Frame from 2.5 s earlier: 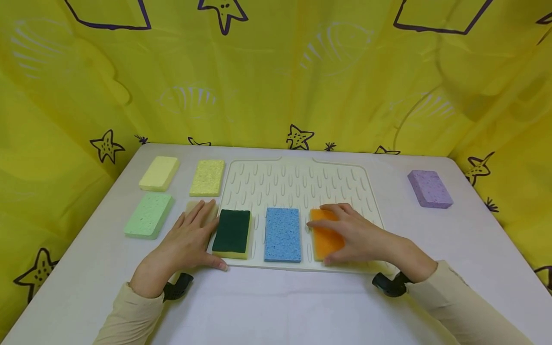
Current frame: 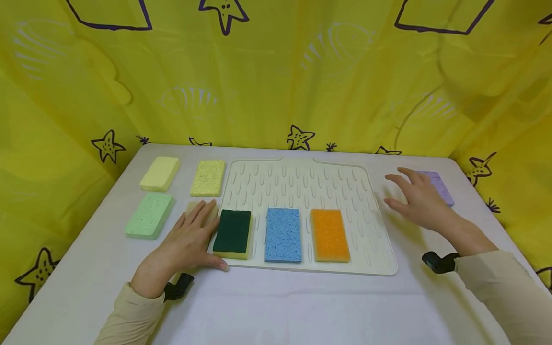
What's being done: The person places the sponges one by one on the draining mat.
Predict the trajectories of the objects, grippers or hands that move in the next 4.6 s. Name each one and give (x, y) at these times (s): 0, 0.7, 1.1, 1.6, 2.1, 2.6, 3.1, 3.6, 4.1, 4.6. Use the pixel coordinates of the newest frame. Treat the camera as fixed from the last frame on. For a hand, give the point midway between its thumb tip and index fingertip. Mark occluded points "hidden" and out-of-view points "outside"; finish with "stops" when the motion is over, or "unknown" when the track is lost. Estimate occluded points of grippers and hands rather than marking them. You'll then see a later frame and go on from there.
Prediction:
purple sponge: (434, 189) (434, 189) (434, 189) (434, 189) (429, 190) (428, 190) (429, 190) (427, 189) (420, 188) (413, 194)
right hand: (390, 190) (410, 190) (415, 189) (414, 183) (421, 181) (420, 184) (420, 186) (419, 183) (414, 183) (407, 191)

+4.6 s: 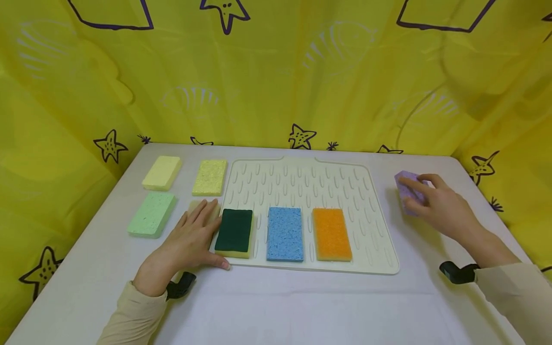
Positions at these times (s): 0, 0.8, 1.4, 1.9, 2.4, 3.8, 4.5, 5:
purple sponge: (415, 193) (395, 207) (379, 221) (372, 228) (370, 231) (374, 233) stops
left hand: (230, 241) (230, 241) (231, 240) (231, 241) (231, 240) (217, 230) (217, 226) (212, 220)
right hand: (409, 190) (390, 205) (373, 217) (363, 225) (358, 231) (389, 242) (392, 249) (392, 250)

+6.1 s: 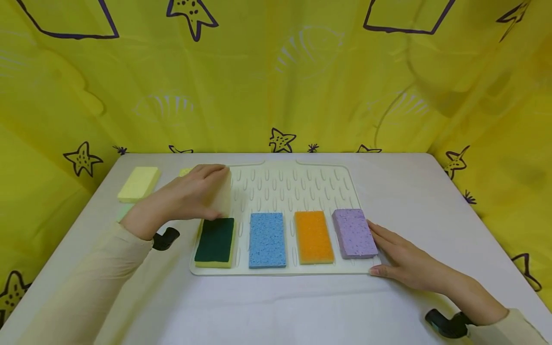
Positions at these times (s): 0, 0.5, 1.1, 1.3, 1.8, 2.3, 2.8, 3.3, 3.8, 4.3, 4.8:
beige sponge: (218, 193) (240, 188) (261, 186) (268, 186) (283, 189) (296, 187) (310, 184) (323, 183) (335, 183) (341, 186) (341, 186)
left hand: (228, 191) (251, 187) (275, 194) (280, 196) (292, 198) (305, 192) (320, 192) (335, 188) (348, 188) (352, 191) (347, 191)

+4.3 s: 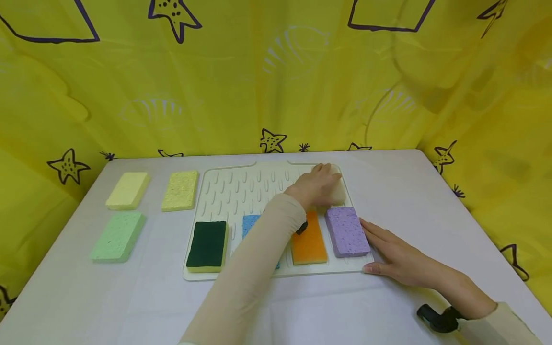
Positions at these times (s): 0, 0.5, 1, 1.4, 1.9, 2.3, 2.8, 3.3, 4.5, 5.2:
left hand: (343, 190) (338, 190) (314, 176) (294, 170) (263, 168) (245, 171) (227, 172) (210, 175) (196, 185) (197, 184)

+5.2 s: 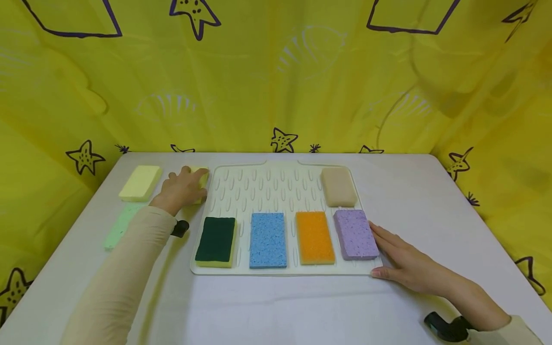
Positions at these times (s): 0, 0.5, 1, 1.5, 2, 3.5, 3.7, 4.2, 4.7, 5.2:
mottled yellow sponge: (193, 186) (197, 181) (205, 176) (220, 171) (227, 173) (254, 176) (258, 178) (275, 179) (291, 182) (303, 184)
left hand: (209, 180) (213, 180) (222, 176) (235, 176) (242, 180) (266, 183) (270, 183) (287, 185) (302, 189) (315, 190)

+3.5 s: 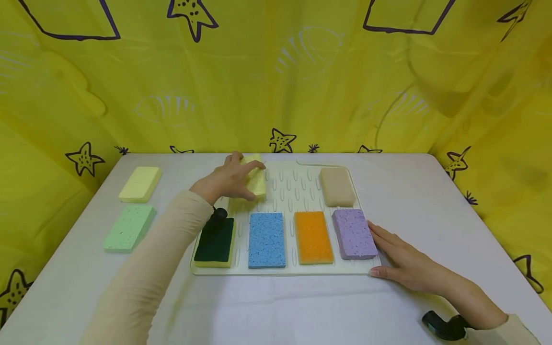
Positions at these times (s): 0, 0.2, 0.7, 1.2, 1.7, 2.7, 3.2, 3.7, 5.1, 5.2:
mottled yellow sponge: (253, 176) (256, 178) (273, 180) (289, 183) (301, 184) stops
left hand: (265, 183) (268, 184) (285, 186) (301, 189) (313, 190) (309, 182) (293, 175) (279, 168) (208, 178) (205, 180)

